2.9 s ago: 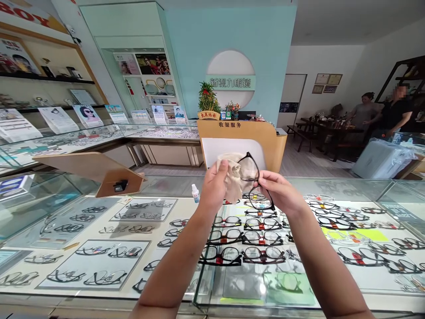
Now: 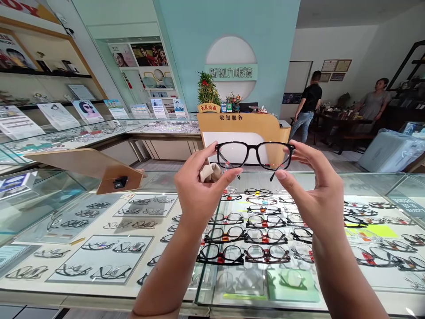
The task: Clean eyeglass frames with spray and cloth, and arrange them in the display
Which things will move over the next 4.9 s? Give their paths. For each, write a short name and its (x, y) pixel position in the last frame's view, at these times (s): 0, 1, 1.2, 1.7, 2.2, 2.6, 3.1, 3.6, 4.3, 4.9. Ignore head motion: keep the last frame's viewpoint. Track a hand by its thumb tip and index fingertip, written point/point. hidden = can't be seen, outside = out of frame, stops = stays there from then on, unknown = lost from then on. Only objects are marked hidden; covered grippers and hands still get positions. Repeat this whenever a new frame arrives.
black thick-rimmed eyeglasses: (254, 155) (252, 159) (251, 161) (246, 162) (245, 162) (246, 161) (245, 160) (249, 154) (253, 154) (254, 154)
beige cleaning cloth: (211, 173) (213, 176) (215, 177) (215, 181) (214, 180) (213, 180) (212, 178) (210, 172) (216, 170) (218, 173)
left hand: (242, 168)/(220, 144) (246, 170)/(220, 153) (249, 172)/(221, 152) (250, 177)/(222, 147) (250, 175)/(221, 146) (247, 175)/(220, 146) (244, 173)/(217, 144) (240, 168)/(216, 138) (242, 166)/(218, 139) (246, 166)/(218, 142)
right hand: (276, 173)/(289, 143) (277, 170)/(280, 150) (274, 169)/(276, 153) (269, 171)/(268, 156) (268, 172)/(267, 157) (268, 172)/(266, 158) (267, 172)/(265, 159) (268, 170)/(278, 146) (268, 176)/(291, 142) (277, 173)/(292, 140)

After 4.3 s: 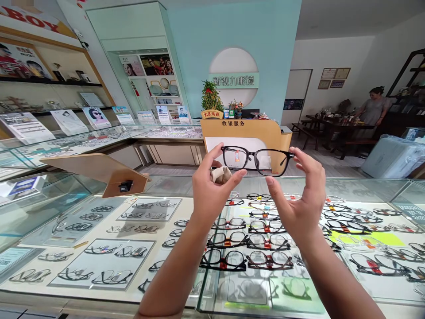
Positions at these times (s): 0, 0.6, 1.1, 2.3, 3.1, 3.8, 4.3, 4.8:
black thick-rimmed eyeglasses: (256, 159) (257, 159) (258, 162) (264, 167) (258, 164) (255, 162) (267, 168) (271, 162)
beige cleaning cloth: (220, 175) (223, 177) (223, 180) (228, 182) (227, 182) (228, 183) (245, 202) (235, 177)
left hand: (246, 170)/(223, 145) (249, 170)/(223, 148) (251, 175)/(224, 151) (255, 178)/(231, 151) (253, 175)/(228, 151) (243, 167)/(224, 153) (252, 164)/(254, 181) (247, 166)/(235, 156)
right hand: (270, 180)/(292, 148) (279, 177)/(292, 147) (299, 165)/(295, 150) (302, 158)/(294, 157) (290, 158)/(282, 161) (281, 164)/(273, 163) (263, 181)/(261, 175) (271, 174)/(271, 172)

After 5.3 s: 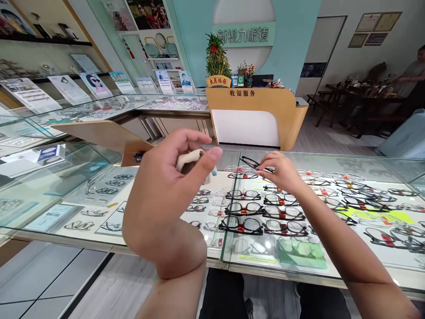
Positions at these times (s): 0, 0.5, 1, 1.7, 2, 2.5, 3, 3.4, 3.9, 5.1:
black thick-rimmed eyeglasses: (256, 165) (240, 185) (246, 185) stops
dark thin-rimmed eyeglasses with red tag: (243, 175) (243, 175) (243, 175) (245, 175) (245, 175) (259, 147) (283, 142) (291, 144) (292, 143) (286, 154)
beige cleaning cloth: (191, 162) (198, 174) (212, 177) (241, 167) (243, 169) (242, 147) (254, 160) (261, 158) (263, 156) (253, 156)
left hand: (221, 149)/(213, 145) (224, 171)/(212, 174) (206, 183)/(206, 186) (242, 177)/(241, 175) (243, 179)/(244, 176) (253, 151)/(250, 155) (279, 144)/(271, 151) (291, 147)/(281, 152) (291, 145)/(281, 153) (285, 160)/(273, 164)
right hand: (255, 171)/(257, 174) (242, 186)/(248, 188) (254, 182)/(272, 195) (283, 178)/(288, 183) (286, 178)/(283, 176) (299, 166)/(304, 173) (308, 146)/(315, 154) (313, 145)/(317, 145) (312, 159)/(318, 146) (296, 154)/(311, 153)

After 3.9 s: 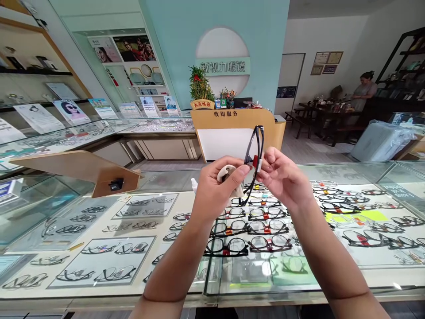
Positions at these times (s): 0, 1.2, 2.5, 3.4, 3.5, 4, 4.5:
dark thin-rimmed eyeglasses with red tag: (253, 165) (250, 174) (245, 163) (242, 152) (250, 152) (266, 156) (271, 180)
beige cleaning cloth: (230, 178) (221, 179) (223, 170) (221, 167) (227, 169) (217, 173) (181, 186)
left hand: (250, 167)/(247, 173) (248, 180)/(241, 184) (246, 167)/(239, 170) (243, 158)/(240, 160) (250, 162)/(245, 163) (225, 158)/(221, 153) (198, 181)/(185, 176)
right hand: (270, 177)/(275, 165) (258, 173)/(271, 170) (250, 168)/(252, 160) (245, 174)/(245, 161) (239, 179)/(241, 161) (254, 176)/(248, 169) (264, 190)/(260, 180)

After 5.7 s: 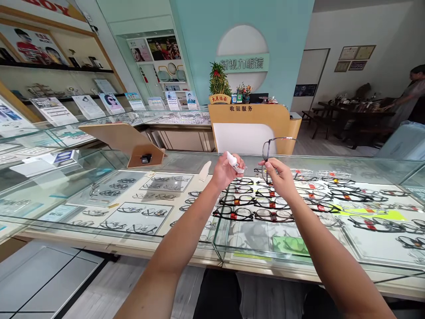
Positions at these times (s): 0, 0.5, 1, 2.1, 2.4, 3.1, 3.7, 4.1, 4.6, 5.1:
dark thin-rimmed eyeglasses with red tag: (268, 159) (254, 167) (261, 163) (266, 161) (267, 161) (269, 160) (272, 158) (264, 159) (261, 161) (257, 161)
beige cleaning cloth: (205, 171) (205, 171) (205, 171) (205, 171) (205, 171) (214, 165) (222, 161) (249, 177) (253, 179) (254, 183)
small spray bottle: (233, 162) (238, 167) (245, 173) (185, 161) (185, 165) stops
left hand: (228, 150)/(237, 164) (241, 158)/(242, 171) (254, 171)/(247, 178) (194, 164)/(185, 159) (194, 163)/(187, 164) (210, 160)/(204, 151) (218, 152)/(221, 156) (252, 164)/(249, 168) (255, 170)/(257, 165) (263, 181)/(259, 178)
right hand: (266, 163)/(258, 167) (254, 171)/(250, 179) (260, 165)/(254, 172) (266, 163)/(260, 166) (267, 162)/(260, 165) (269, 160)/(262, 164) (271, 158)/(263, 162) (266, 160)/(259, 165) (262, 163)/(255, 166) (260, 165)/(251, 168)

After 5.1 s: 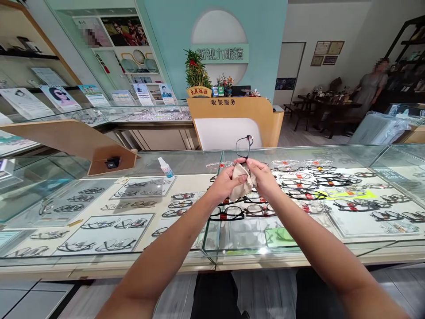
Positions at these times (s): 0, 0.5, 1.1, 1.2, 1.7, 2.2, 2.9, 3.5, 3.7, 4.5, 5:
dark thin-rimmed eyeglasses with red tag: (244, 155) (253, 94) (251, 91) (252, 91) (254, 90) (256, 93) (248, 121) (249, 123) (254, 117) (253, 122) (247, 119)
beige cleaning cloth: (242, 180) (254, 134) (247, 126) (248, 126) (252, 126) (244, 125) (230, 122) (235, 120) (238, 117) (240, 118) (190, 114)
left hand: (251, 177)/(247, 173) (255, 110)/(255, 126) (256, 108)/(256, 112) (249, 105)/(254, 118) (267, 111)/(259, 113) (242, 101)/(248, 112) (236, 103)/(233, 114) (235, 94)/(236, 115) (248, 114)/(243, 109) (252, 101)/(244, 108) (198, 111)/(206, 113)
right hand: (247, 159)/(238, 163) (258, 99)/(234, 113) (257, 95)/(241, 102) (256, 96)/(240, 103) (260, 91)/(245, 100) (261, 90)/(250, 102) (246, 116)/(241, 131) (247, 116)/(245, 130) (252, 111)/(250, 126) (249, 117)/(250, 128) (248, 116)/(242, 133)

